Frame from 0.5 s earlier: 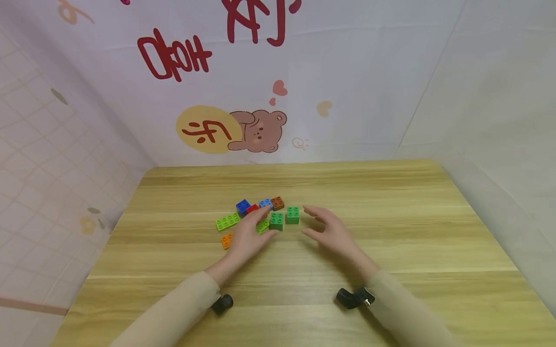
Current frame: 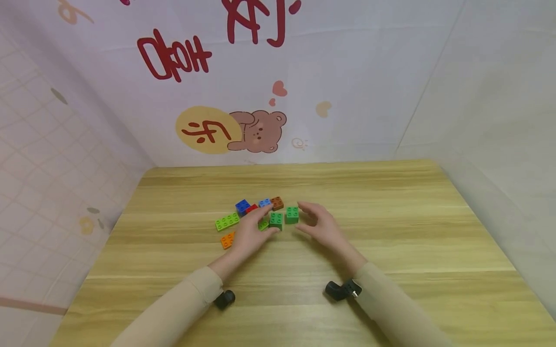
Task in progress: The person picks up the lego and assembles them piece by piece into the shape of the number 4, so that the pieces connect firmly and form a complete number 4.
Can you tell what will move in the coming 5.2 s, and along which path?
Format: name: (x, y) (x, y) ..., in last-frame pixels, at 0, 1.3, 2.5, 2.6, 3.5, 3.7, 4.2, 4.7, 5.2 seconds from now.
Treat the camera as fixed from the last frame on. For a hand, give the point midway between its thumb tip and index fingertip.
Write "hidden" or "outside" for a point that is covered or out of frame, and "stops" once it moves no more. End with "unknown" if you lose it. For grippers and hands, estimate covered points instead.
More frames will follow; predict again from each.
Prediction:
green square brick: (275, 221) (278, 224) (291, 220) stops
green square brick: (293, 215) (295, 221) (293, 231) stops
left hand: (277, 217) (280, 222) (294, 219) stops
right hand: (297, 215) (299, 219) (297, 229) stops

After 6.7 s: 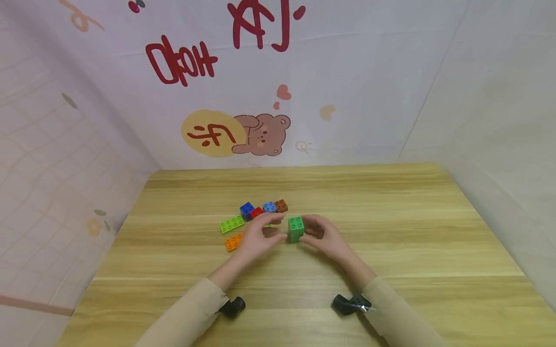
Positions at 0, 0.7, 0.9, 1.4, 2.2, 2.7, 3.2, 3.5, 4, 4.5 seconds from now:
orange flat lego plate: (235, 242) (235, 242) (235, 242) (235, 242) (238, 240) (238, 241) (242, 233) (256, 226) (285, 220) (291, 222)
left hand: (286, 226) (255, 228) (250, 230) (244, 237) (243, 242) (243, 241) (248, 235) (262, 228) (290, 221) (297, 222)

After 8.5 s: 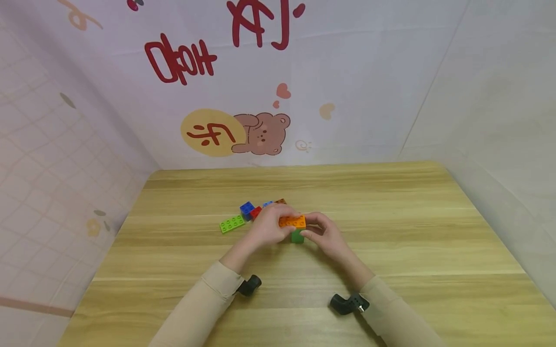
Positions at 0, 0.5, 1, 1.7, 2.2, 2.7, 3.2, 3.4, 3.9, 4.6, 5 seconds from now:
left hand: (300, 223) (300, 223) (299, 221) (261, 212) (239, 209) (237, 215) (239, 220) stops

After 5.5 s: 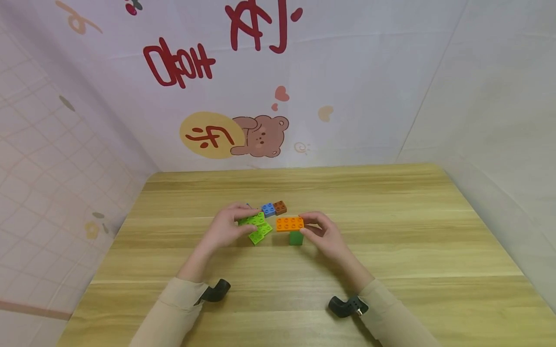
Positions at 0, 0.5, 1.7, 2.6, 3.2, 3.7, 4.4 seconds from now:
lime green flat lego plate: (252, 220) (271, 220) (276, 222) stops
left hand: (258, 220) (278, 220) (284, 222) stops

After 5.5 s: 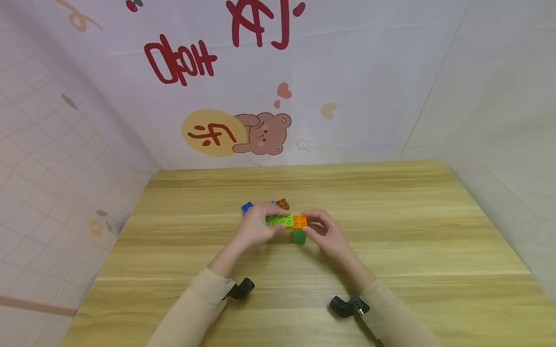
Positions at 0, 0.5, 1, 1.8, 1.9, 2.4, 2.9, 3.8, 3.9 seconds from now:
lime green flat lego plate: hidden (261, 229) (261, 229) (261, 232) (261, 233) (262, 233) (265, 231) (272, 231) (272, 230)
left hand: (288, 221) (278, 217) (263, 231) (260, 237) (261, 237) (260, 238) (264, 231) (272, 225) (272, 225)

